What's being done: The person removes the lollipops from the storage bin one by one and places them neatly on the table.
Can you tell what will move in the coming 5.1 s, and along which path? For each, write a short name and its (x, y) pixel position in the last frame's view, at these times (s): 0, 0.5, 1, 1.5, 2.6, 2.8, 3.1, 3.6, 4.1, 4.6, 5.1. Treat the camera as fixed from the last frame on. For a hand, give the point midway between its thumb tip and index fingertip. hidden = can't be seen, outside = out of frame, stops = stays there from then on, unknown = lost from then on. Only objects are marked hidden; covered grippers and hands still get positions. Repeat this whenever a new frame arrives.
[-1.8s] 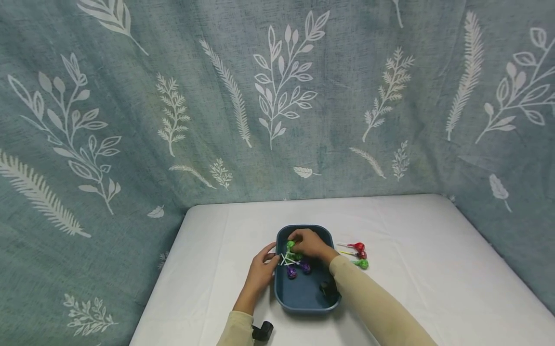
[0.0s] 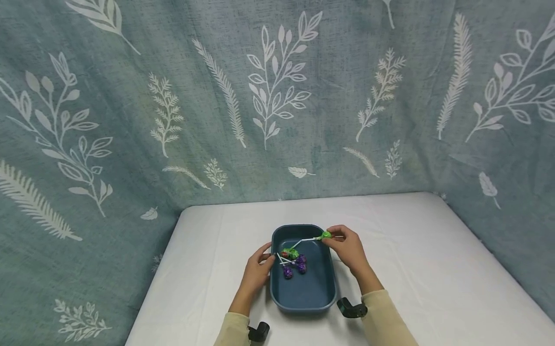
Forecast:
green lollipop: (325, 235) (343, 244) (358, 252) (359, 263) (360, 268) stops
right hand: (330, 232) (347, 240) (363, 249) (365, 261) (368, 262) (368, 254) (355, 239) (332, 229) (309, 230) (302, 244) (302, 248)

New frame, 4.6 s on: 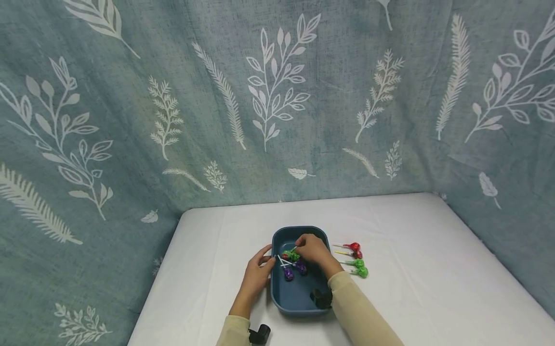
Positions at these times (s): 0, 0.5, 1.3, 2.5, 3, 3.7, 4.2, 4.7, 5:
green lollipop: (294, 256) (294, 255) (293, 257) (309, 240) (322, 242) (338, 249) (352, 254) (365, 262) (367, 269)
right hand: (303, 245) (303, 249) (300, 255) (312, 238) (324, 239) (341, 247) (355, 251) (367, 259) (369, 266)

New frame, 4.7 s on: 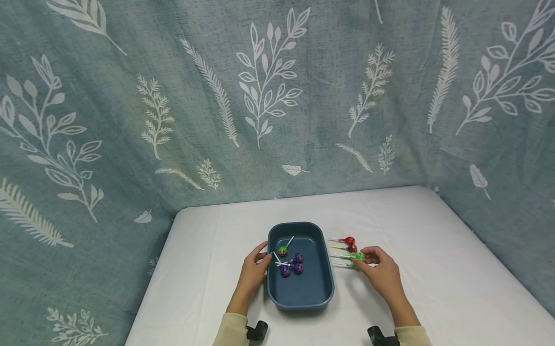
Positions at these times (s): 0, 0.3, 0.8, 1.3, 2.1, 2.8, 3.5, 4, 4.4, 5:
green lollipop: (359, 256) (361, 263) (361, 271) stops
right hand: (362, 253) (363, 260) (363, 268) (364, 269) (364, 265) (345, 245) (317, 236) (304, 239) (302, 244) (301, 254)

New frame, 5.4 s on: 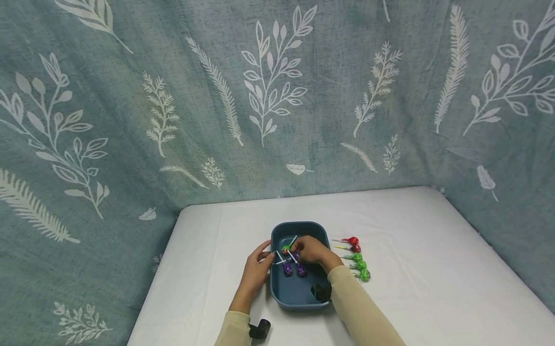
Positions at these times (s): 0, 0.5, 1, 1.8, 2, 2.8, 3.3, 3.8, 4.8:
purple lollipop: (297, 256) (295, 253) (298, 241) (320, 229) (327, 230) (362, 232) (376, 238) (381, 243) (383, 246)
right hand: (303, 254) (302, 252) (306, 241) (325, 228) (331, 227) (365, 230) (379, 237) (385, 242) (383, 238)

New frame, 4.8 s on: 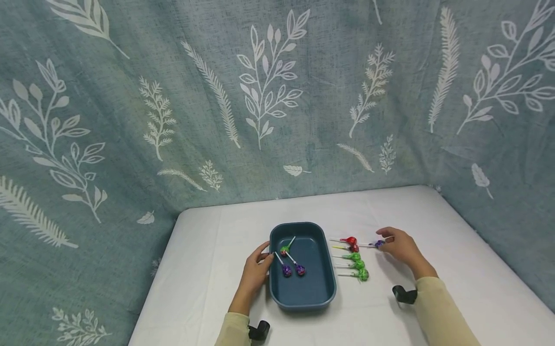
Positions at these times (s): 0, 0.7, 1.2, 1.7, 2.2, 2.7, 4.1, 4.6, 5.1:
purple lollipop: (300, 270) (300, 270) (300, 270) (300, 270) (300, 270) (300, 270) (292, 259) (295, 250) (300, 242)
right hand: (381, 238) (356, 228) (335, 228) (318, 231) (306, 239) (303, 253) (300, 258) (300, 250) (307, 242)

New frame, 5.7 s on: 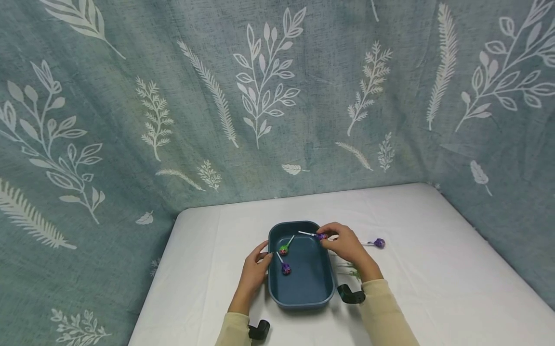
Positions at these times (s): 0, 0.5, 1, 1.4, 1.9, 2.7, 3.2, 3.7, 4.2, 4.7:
purple lollipop: (320, 236) (341, 238) (359, 242) (371, 246) (381, 249) stops
right hand: (325, 235) (345, 235) (361, 238) (373, 243) (384, 248) (386, 249) (390, 243) (375, 232) (344, 224) (324, 224)

